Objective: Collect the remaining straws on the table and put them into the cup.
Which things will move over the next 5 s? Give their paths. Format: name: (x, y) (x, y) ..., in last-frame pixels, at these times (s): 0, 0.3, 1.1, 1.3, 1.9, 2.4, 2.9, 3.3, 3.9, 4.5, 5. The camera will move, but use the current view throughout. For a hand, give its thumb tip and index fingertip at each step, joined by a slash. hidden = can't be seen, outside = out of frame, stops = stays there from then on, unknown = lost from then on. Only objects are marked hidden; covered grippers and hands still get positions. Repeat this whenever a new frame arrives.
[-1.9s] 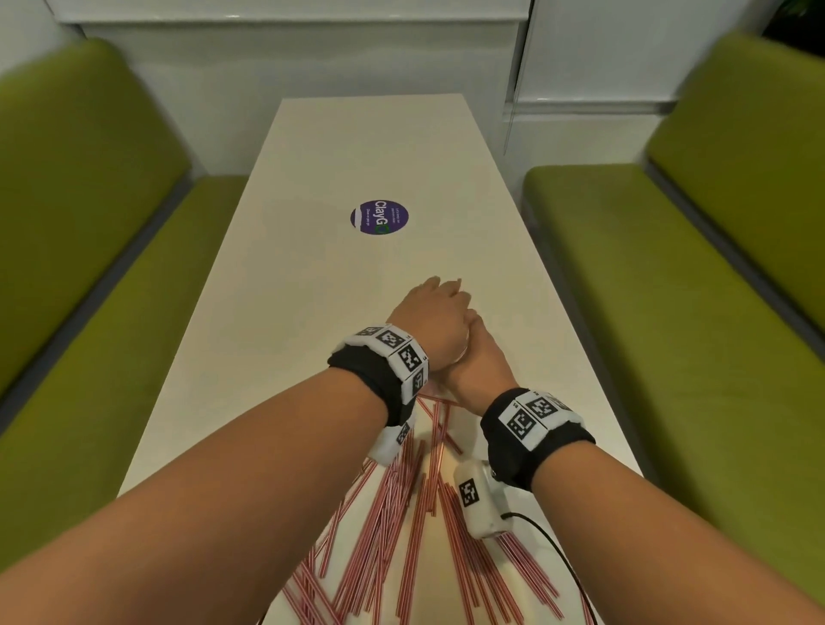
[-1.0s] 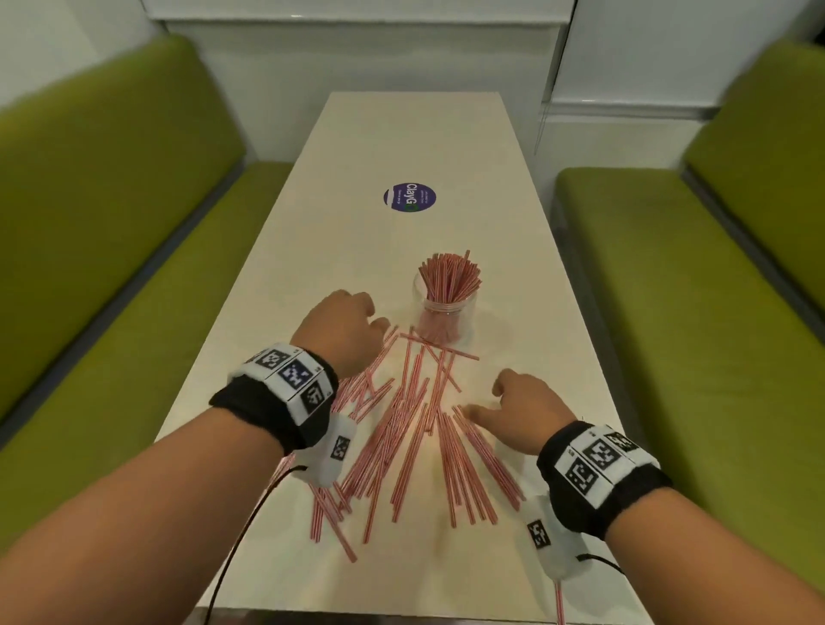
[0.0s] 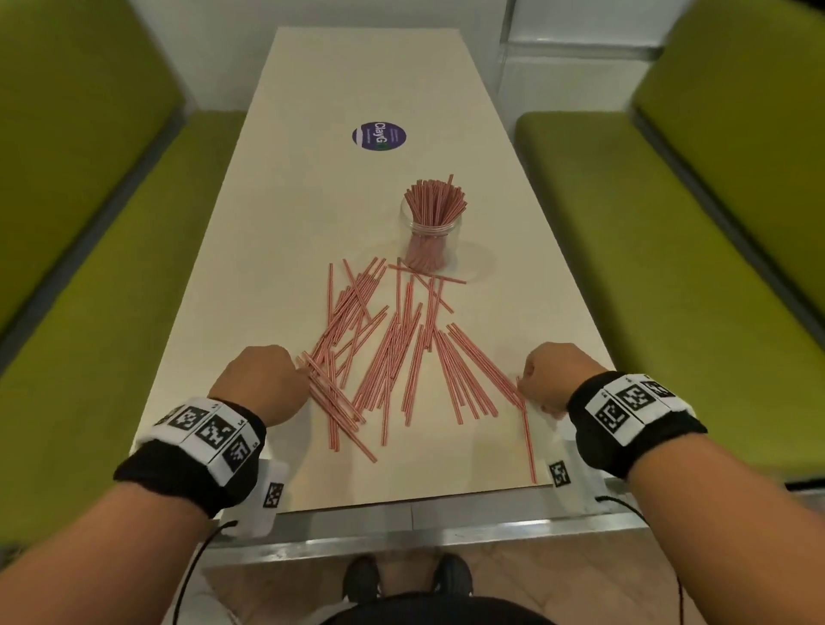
bunch of red straws: (333, 393) (341, 400) (365, 335) (363, 330) (344, 313) (383, 109) (436, 145) hidden hidden hidden hidden
bunch of red straws: (467, 374) (448, 356) (457, 336) (457, 334) (480, 296) (497, 239) (507, 224) (503, 230) (455, 134) hidden hidden
left hand: (305, 366)/(287, 390) (385, 369)/(344, 389) (356, 350)/(358, 356) (355, 351)/(355, 352) (347, 298)/(359, 295) (388, 67)/(390, 115) (457, 120)/(450, 153) (447, 113)/(446, 141) (438, 241)/(418, 202) (419, 244)/(390, 198) (342, 328)/(314, 343)
right hand: (515, 381)/(529, 391) (424, 384)/(467, 379) (469, 350)/(472, 345) (468, 348)/(472, 339) (484, 321)/(482, 324) (495, 248)/(493, 268) (502, 236)/(506, 254) (491, 234)/(496, 257) (448, 117)/(438, 138) (445, 114)/(439, 118) (461, 359)/(492, 356)

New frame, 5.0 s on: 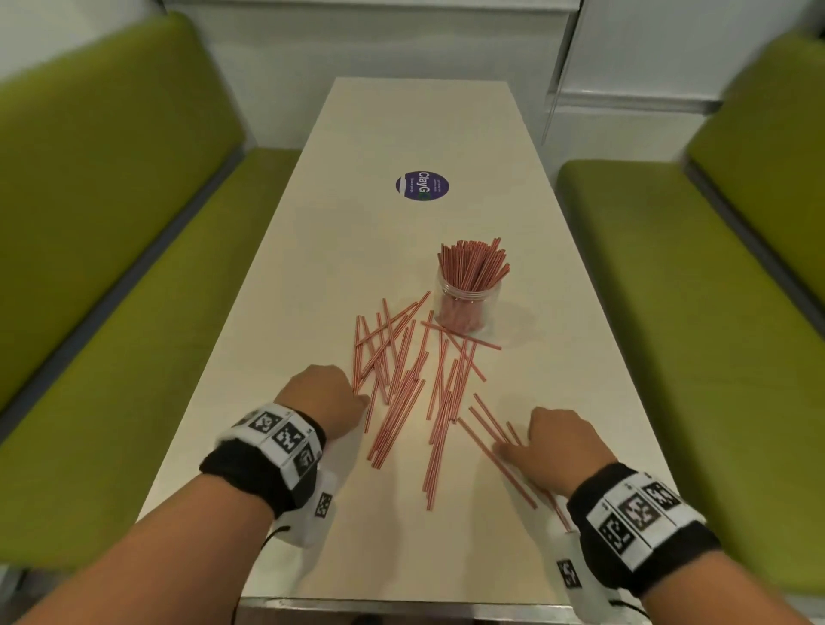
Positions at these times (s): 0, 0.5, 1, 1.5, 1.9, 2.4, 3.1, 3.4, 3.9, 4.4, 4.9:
bunch of red straws: (396, 415) (400, 403) (398, 402) (382, 433) (415, 421) (427, 423) (355, 427) (335, 342) (394, 393) (399, 389) (383, 363)
bunch of red straws: (503, 445) (493, 432) (498, 427) (493, 411) (449, 374) (488, 360) (524, 339) (520, 346) (468, 366) (472, 380) (498, 358)
left hand: (368, 392)/(339, 408) (377, 422)/(377, 430) (370, 426)/(372, 430) (364, 433)/(365, 434) (425, 414)/(430, 422) (428, 420)/(430, 444) (378, 380)/(370, 414) (361, 307)/(356, 349) (411, 404)/(382, 401) (386, 401)/(380, 408) (386, 362)/(395, 363)
right hand: (492, 440)/(526, 437) (516, 452)/(511, 449) (516, 449)/(512, 444) (478, 389)/(477, 400) (436, 336)/(411, 371) (486, 337)/(458, 350) (520, 294)/(514, 316) (495, 323)/(509, 344) (441, 391)/(476, 400) (476, 406)/(485, 412) (489, 371)/(488, 384)

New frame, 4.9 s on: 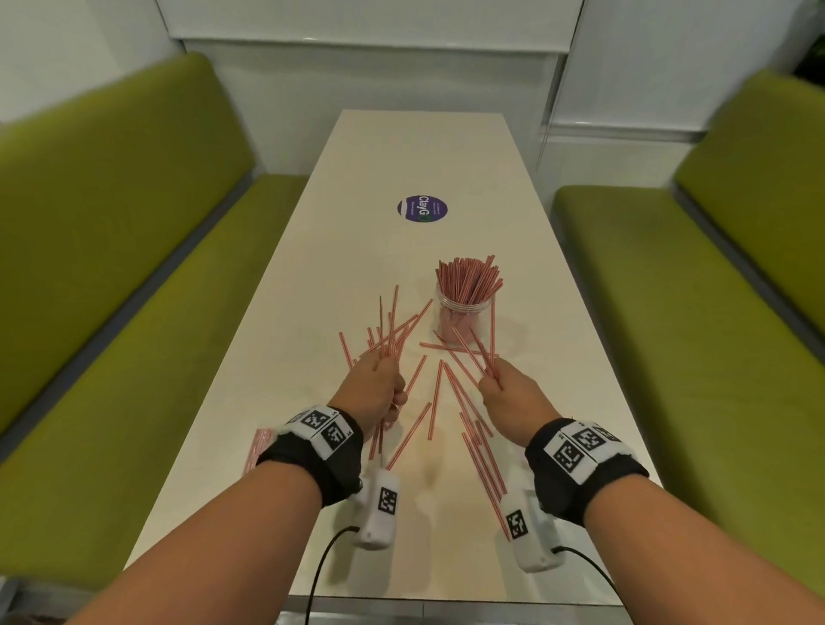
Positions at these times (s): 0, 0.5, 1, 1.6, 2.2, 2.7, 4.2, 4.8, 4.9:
bunch of red straws: (385, 367) (399, 326) (450, 194) (467, 228) hidden hidden hidden hidden hidden
bunch of red straws: (492, 365) (504, 348) (532, 315) (543, 312) (541, 312) (507, 228) (470, 264) hidden hidden
left hand: (388, 368)/(396, 368) (406, 322)/(409, 327) (477, 171)/(461, 203) (488, 214)/(491, 231) (475, 185)/(478, 203) (445, 267)/(441, 268) (468, 302)/(450, 264) (475, 296)/(459, 263) (480, 295)/(461, 263)
right hand: (485, 377)/(483, 389) (495, 347)/(484, 357) (521, 310)/(515, 331) (531, 307)/(523, 329) (522, 294)/(524, 322) (495, 200)/(499, 237) (467, 220)/(463, 224) (455, 276)/(491, 233) (458, 265)/(489, 221)

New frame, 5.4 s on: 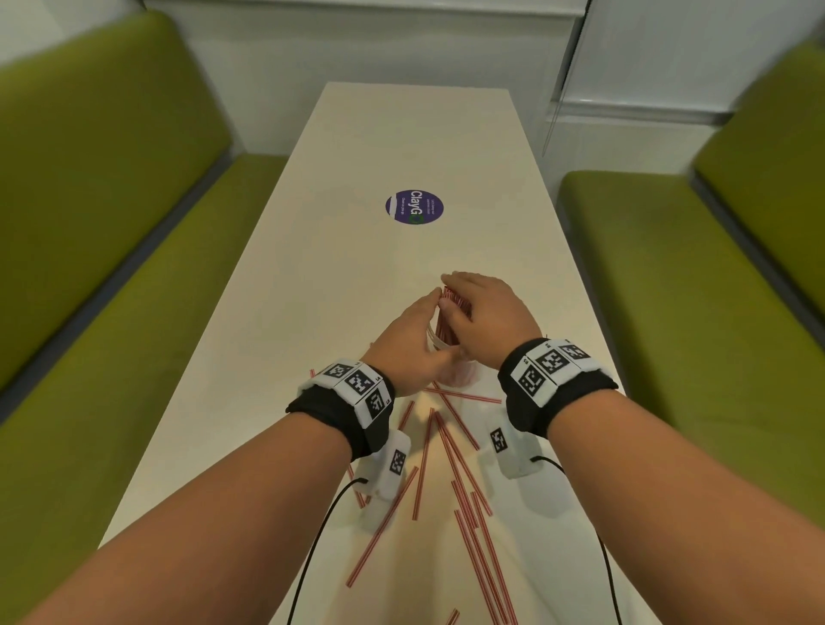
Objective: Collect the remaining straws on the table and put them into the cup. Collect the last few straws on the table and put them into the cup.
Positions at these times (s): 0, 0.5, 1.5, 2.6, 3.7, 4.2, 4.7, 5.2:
bunch of red straws: hidden (367, 385) (367, 385) (318, 405) (329, 392) (374, 397) (420, 437) (372, 374)
bunch of red straws: (482, 552) (482, 552) (485, 523) (465, 443) (465, 436) (469, 414) (491, 360) (467, 404)
left hand: (473, 345)/(449, 283) (423, 502)/(408, 502) (366, 532)/(392, 489) (318, 444)/(301, 450) (303, 444)/(306, 461) (383, 425)/(388, 450) (442, 472)/(411, 508) (386, 403)/(346, 401)
right hand: (443, 296)/(442, 271) (453, 412)/(466, 415) (490, 550)/(500, 548) (485, 465)/(485, 457) (484, 468)/(480, 458) (446, 405)/(442, 415) (487, 333)/(466, 375) (458, 424)/(462, 407)

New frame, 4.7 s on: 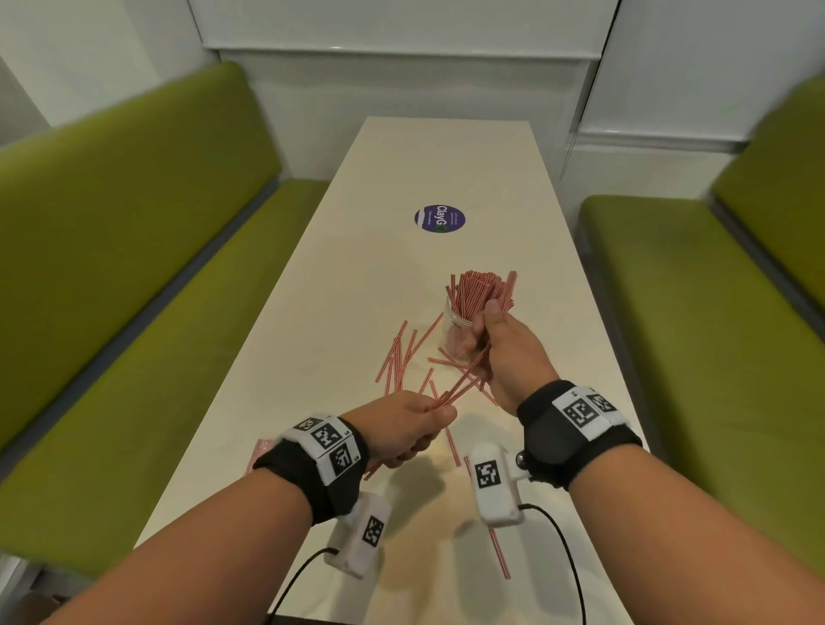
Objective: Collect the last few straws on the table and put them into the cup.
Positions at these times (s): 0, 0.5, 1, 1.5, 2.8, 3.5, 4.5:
bunch of red straws: (438, 406) (394, 354) (395, 352) (399, 364) (396, 384) (406, 383) (391, 339)
bunch of red straws: (496, 322) (478, 375) (467, 370) (455, 392) (485, 435) (455, 390) (518, 358)
left hand: (454, 408)/(428, 431) (410, 368)/(377, 366) (381, 370)/(377, 377) (402, 372)/(385, 386) (390, 397)/(375, 416) (399, 390)/(380, 396) (408, 329)/(418, 322)
right hand: (492, 298)/(475, 327) (470, 386)/(475, 376) (471, 378)/(475, 376) (477, 401)/(477, 395) (496, 456)/(500, 452) (473, 407)/(472, 411) (504, 347)/(489, 356)

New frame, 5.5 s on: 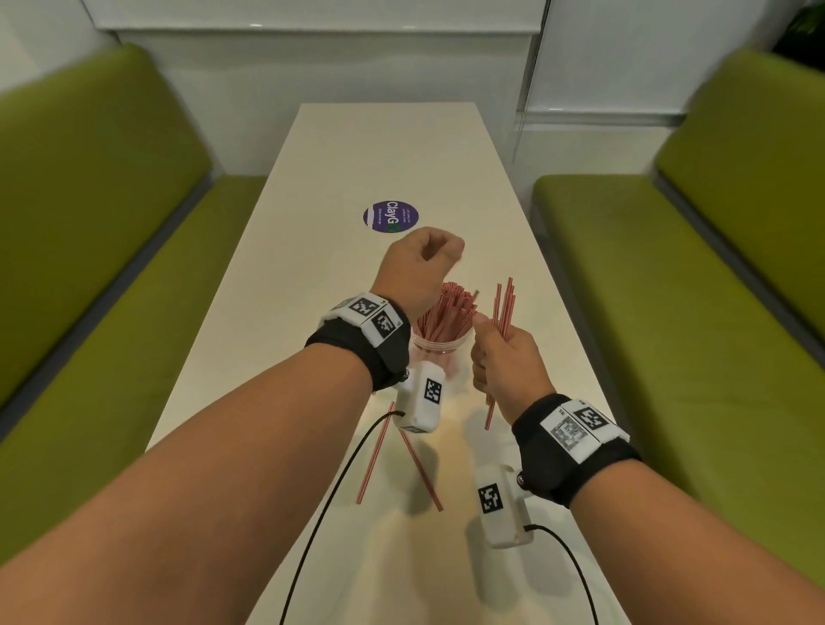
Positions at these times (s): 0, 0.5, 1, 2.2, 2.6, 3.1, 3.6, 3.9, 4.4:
bunch of red straws: (499, 345) (486, 234) (461, 272) hidden hidden hidden hidden hidden hidden
single red straw: (389, 359) (389, 359) (389, 359) (389, 359) (389, 359) (362, 374) (390, 422) (403, 427) (423, 401)
single red straw: (375, 455) (375, 455) (375, 455) (375, 455) (375, 455) (375, 455) (390, 424) (403, 430) (423, 404)
single red straw: (420, 468) (420, 468) (420, 468) (420, 468) (420, 468) (418, 461) (433, 446) (449, 458) (427, 398)
left hand: (458, 240)/(457, 249) (446, 342)/(420, 300) (444, 350)/(419, 300) (443, 348)/(433, 295) (375, 317)/(375, 297) (343, 381)/(337, 393) (373, 443)/(368, 448) (388, 442)/(391, 446) (416, 410)/(420, 416)
right hand: (478, 316)/(487, 346) (471, 205)/(470, 246) (446, 249)/(423, 250) (441, 251)/(466, 224) (473, 254)/(467, 265) (414, 439)/(426, 431) (447, 459)/(454, 466) (449, 444)/(445, 435) (430, 406)/(421, 408)

